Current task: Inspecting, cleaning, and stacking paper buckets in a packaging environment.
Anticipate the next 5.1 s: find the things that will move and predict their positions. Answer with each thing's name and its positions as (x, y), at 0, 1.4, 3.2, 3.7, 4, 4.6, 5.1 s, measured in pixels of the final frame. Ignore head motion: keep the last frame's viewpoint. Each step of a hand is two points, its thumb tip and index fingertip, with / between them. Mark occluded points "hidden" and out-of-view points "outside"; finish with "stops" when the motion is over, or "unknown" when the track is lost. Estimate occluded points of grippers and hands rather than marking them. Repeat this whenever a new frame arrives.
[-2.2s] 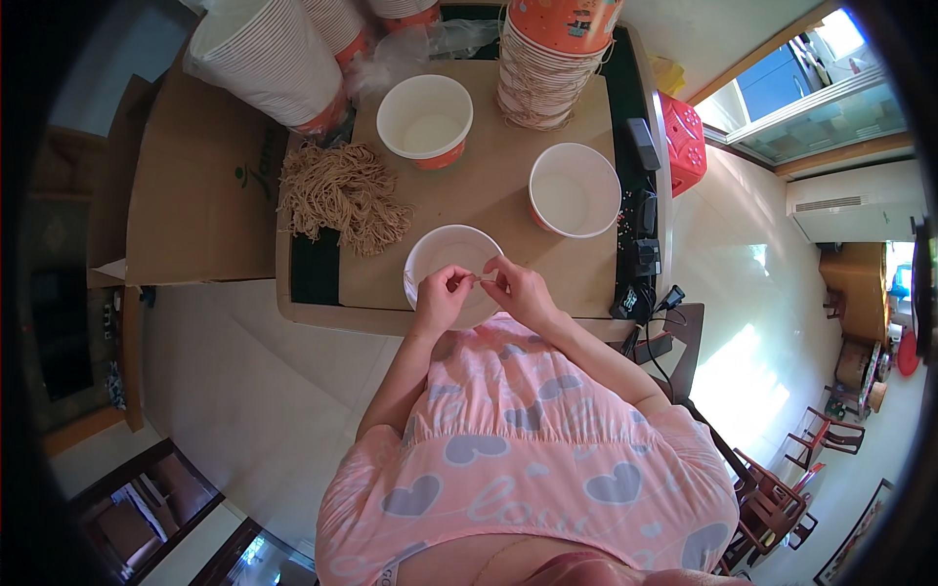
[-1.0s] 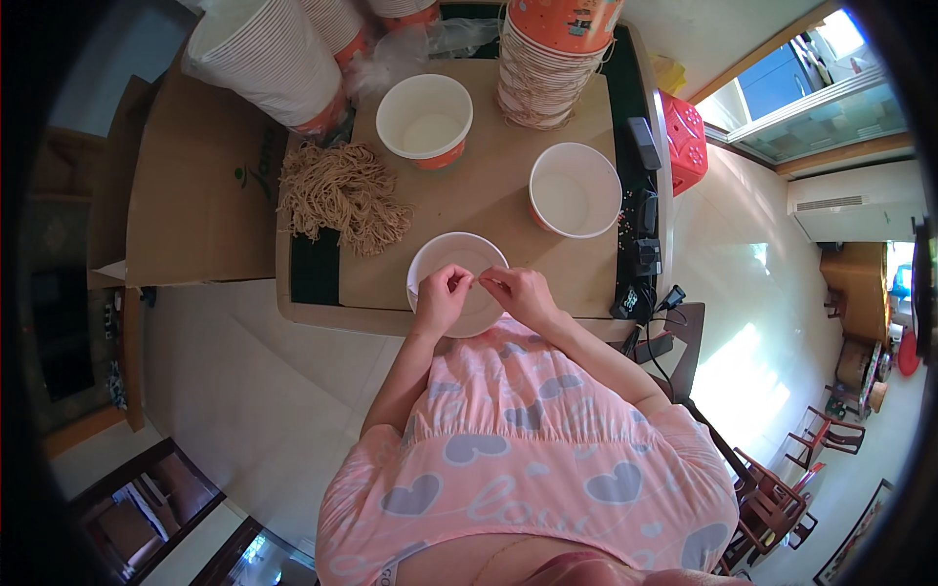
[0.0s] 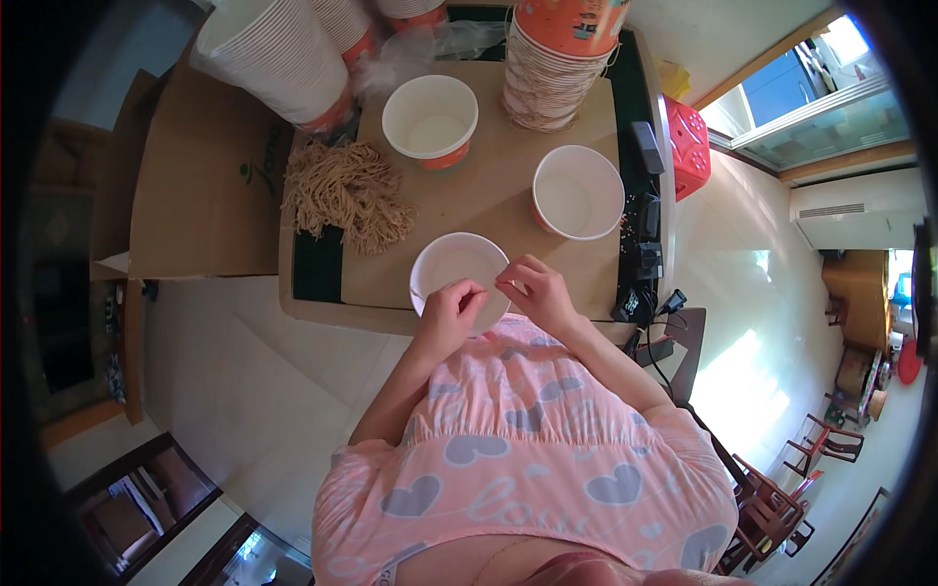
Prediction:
orange and white paper bucket: (460, 283) (479, 287) (573, 7) stops
orange and white paper bucket: (577, 192) (577, 192) (577, 192) (577, 192) (577, 192) (438, 208) (460, 236)
left hand: (481, 294)/(478, 295) (431, 260)/(432, 255) (473, 157)/(482, 127) outside (475, 336)/(512, 331) (444, 271)/(444, 262) (464, 287)/(464, 286)
right hand: (503, 288)/(504, 282) (521, 250)/(520, 250) (639, 126)/(631, 104) (587, 206)/(579, 210) (514, 286)/(506, 288) (471, 288)/(461, 268) (560, 311)/(563, 317)

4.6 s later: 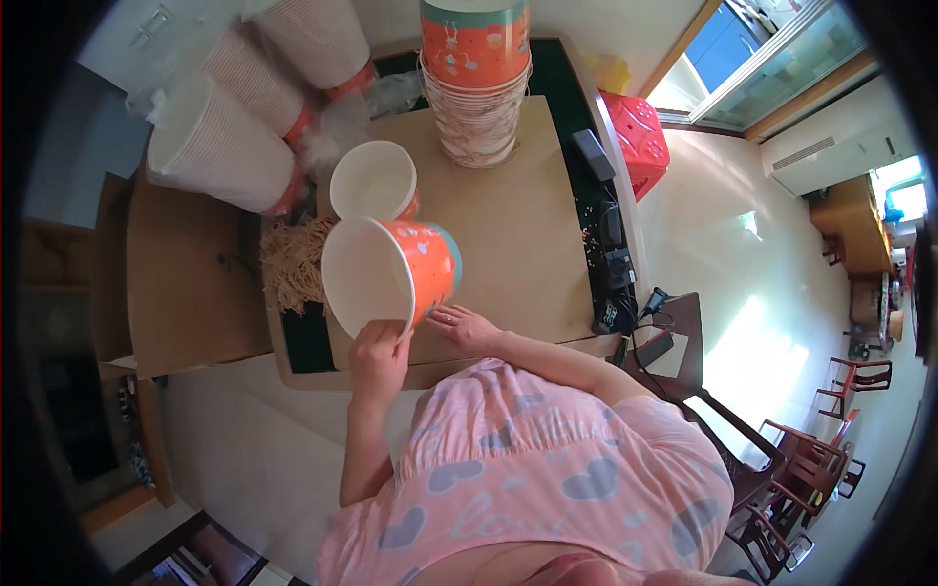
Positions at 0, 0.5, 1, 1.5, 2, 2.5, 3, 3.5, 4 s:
orange and white paper bucket: (390, 275) (425, 290) (457, 277) (457, 277) (457, 277) (457, 277) (457, 277) (457, 277) (454, 304)
tan twine string: hidden hidden hidden hidden hidden (416, 320) (458, 336) (483, 323) (513, 312)
left hand: (408, 332)/(406, 325) (439, 337)/(438, 336) (395, 312)/(394, 305) (352, 306)/(348, 308) (323, 255)/(321, 258) (404, 312)/(399, 311) (458, 350)/(456, 349) (485, 359)/(487, 351) (455, 351)/(454, 341)
right hand: (450, 334)/(436, 317) (542, 335)/(547, 340) (559, 256)/(555, 252) (557, 283)/(551, 280) (554, 276)/(547, 271) (432, 323)/(421, 320) (465, 331)/(458, 335) (492, 308)/(492, 313) (527, 287)/(527, 285)

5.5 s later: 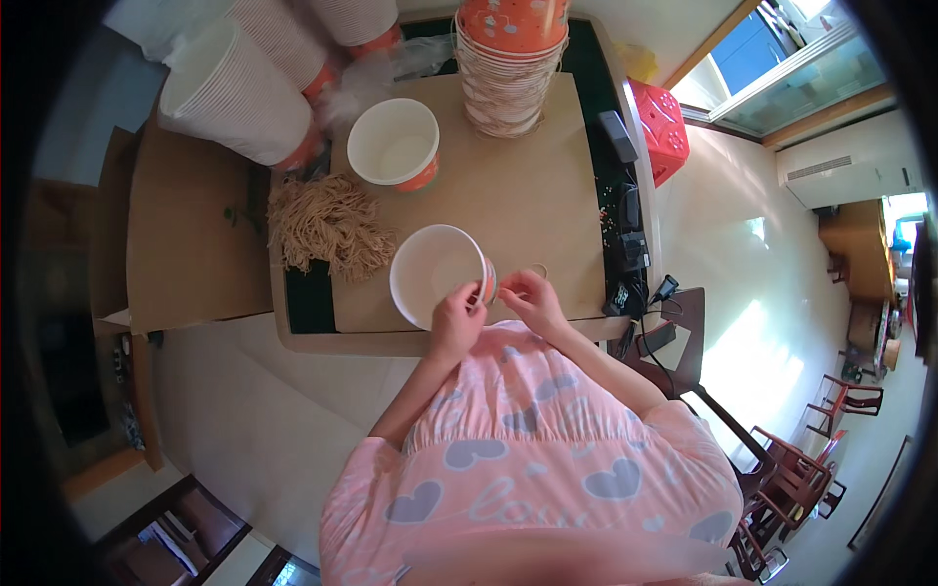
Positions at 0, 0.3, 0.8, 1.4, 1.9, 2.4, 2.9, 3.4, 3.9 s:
orange and white paper bucket: (443, 277) (438, 272) (442, 271) (456, 268) (465, 275) stops
tan twine string: (533, 268) (533, 265) (534, 265) (508, 281) (489, 289) (497, 274) stops
left hand: (482, 304)/(483, 288) (469, 293)/(469, 278) (475, 294)/(474, 272) (496, 277)/(496, 277) (483, 273)/(488, 272) (496, 278)/(493, 276) (507, 294)/(509, 288) (499, 279)/(501, 285) (497, 278)/(501, 280)
right hand: (502, 294)/(504, 288) (481, 283)/(483, 279) (485, 283)/(488, 280) (509, 281)/(510, 278) (489, 308)/(482, 296) (506, 274)/(508, 273) (504, 273)/(506, 269) (514, 281)/(514, 276) (513, 284)/(508, 275)

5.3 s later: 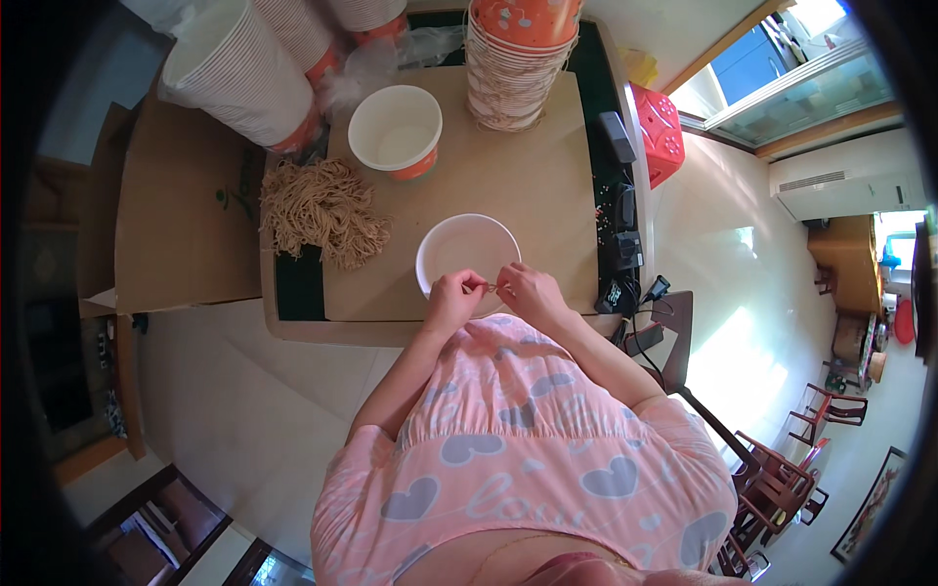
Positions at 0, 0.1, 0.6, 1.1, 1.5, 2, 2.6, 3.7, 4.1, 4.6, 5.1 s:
orange and white paper bucket: (469, 264) (469, 265) (469, 270) (464, 270) (463, 286) (462, 287) (464, 289) (463, 288) (464, 285) (454, 283) (462, 282)
tan twine string: (492, 286) (491, 287) (489, 285) (488, 287) (488, 288) (485, 290) (485, 292) (483, 289) (508, 306) (515, 314) (464, 273)
left hand: (482, 286)/(481, 284) (482, 286)/(480, 284) (483, 286)/(480, 285) (478, 290)/(478, 290) (478, 291)/(478, 291) (477, 294)/(478, 293) (478, 294)/(477, 293) (482, 292)/(480, 292) (502, 323)/(500, 325) (519, 345)/(520, 345) (422, 283)/(426, 287)
right hand: (503, 290)/(505, 285) (503, 287)/(505, 286) (500, 290)/(499, 280) (499, 289)/(501, 288) (498, 292)/(499, 289) (495, 295)/(493, 292) (496, 295)/(498, 294) (492, 295)/(493, 288) (512, 301)/(515, 295) (506, 303)/(509, 276) (501, 267)/(488, 238)

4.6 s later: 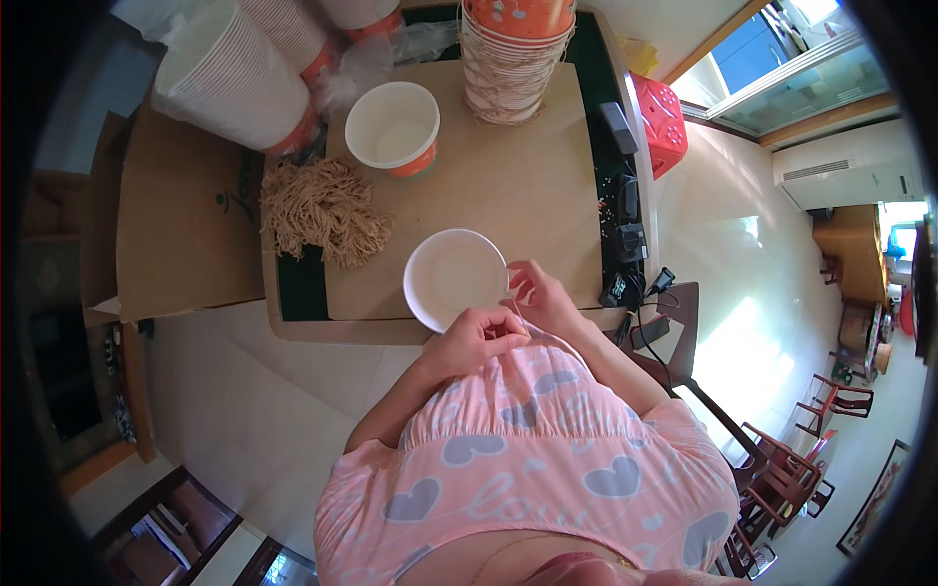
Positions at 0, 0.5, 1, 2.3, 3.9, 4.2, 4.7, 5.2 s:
orange and white paper bucket: (456, 280) (463, 278) (492, 224) (492, 224) (460, 231) (456, 239) (473, 226) (471, 229)
tan twine string: (517, 311) (464, 271) (441, 253) (528, 261) (470, 256) (470, 258) (507, 245) (505, 247)
left hand: (522, 341)/(523, 341) (422, 281)/(426, 286) (434, 265)/(439, 267) (525, 303)/(529, 300) (463, 259)/(463, 247) (469, 258)/(468, 250) (495, 248)/(494, 237) (499, 252)/(498, 242)
right hand: (509, 299)/(511, 272) (503, 262)/(489, 233) (483, 270)/(472, 255) (556, 254)/(543, 246) (484, 246)/(488, 248) (486, 250)/(489, 249) (522, 247)/(523, 243) (514, 246)/(518, 244)

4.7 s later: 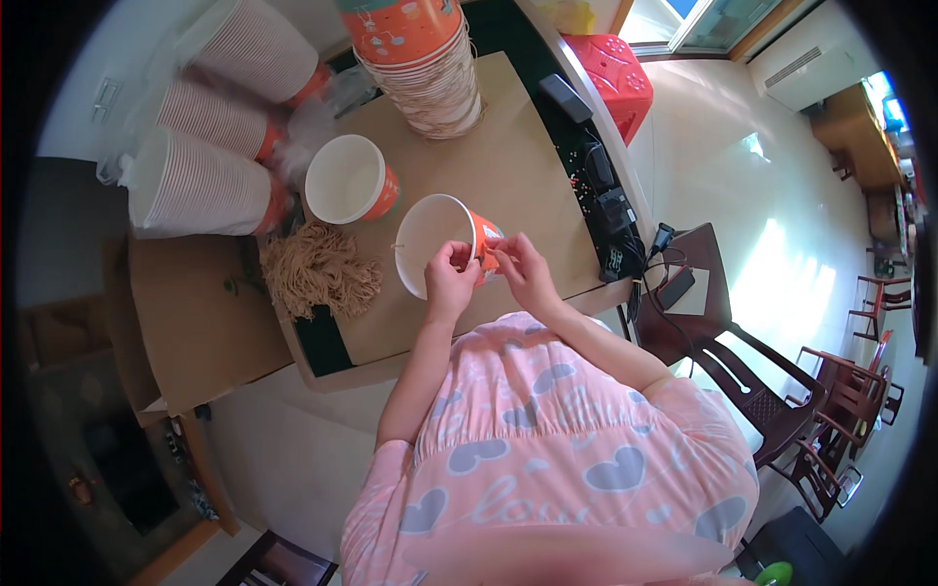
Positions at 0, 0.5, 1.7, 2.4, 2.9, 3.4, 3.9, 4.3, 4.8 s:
orange and white paper bucket: (446, 248) (444, 252) (450, 253) (465, 265) stops
tan twine string: (484, 255) (482, 258) (495, 261) (500, 267) (509, 276) (496, 274) (494, 267) stops
left hand: (474, 261)/(471, 251) (479, 264)/(475, 255) (485, 265)/(487, 258) (493, 268)/(493, 268) (504, 281)/(496, 278) (497, 279)/(496, 276) (505, 272)/(506, 274) (504, 267)/(507, 265) (502, 264)/(505, 264)
right hand: (497, 253)/(497, 249) (490, 254)/(494, 251) (497, 263)/(500, 264) (495, 255)/(497, 252) (507, 264)/(507, 258) (503, 274)/(499, 271) (499, 264)/(499, 263) (499, 262)/(492, 258) (500, 259)/(494, 251)

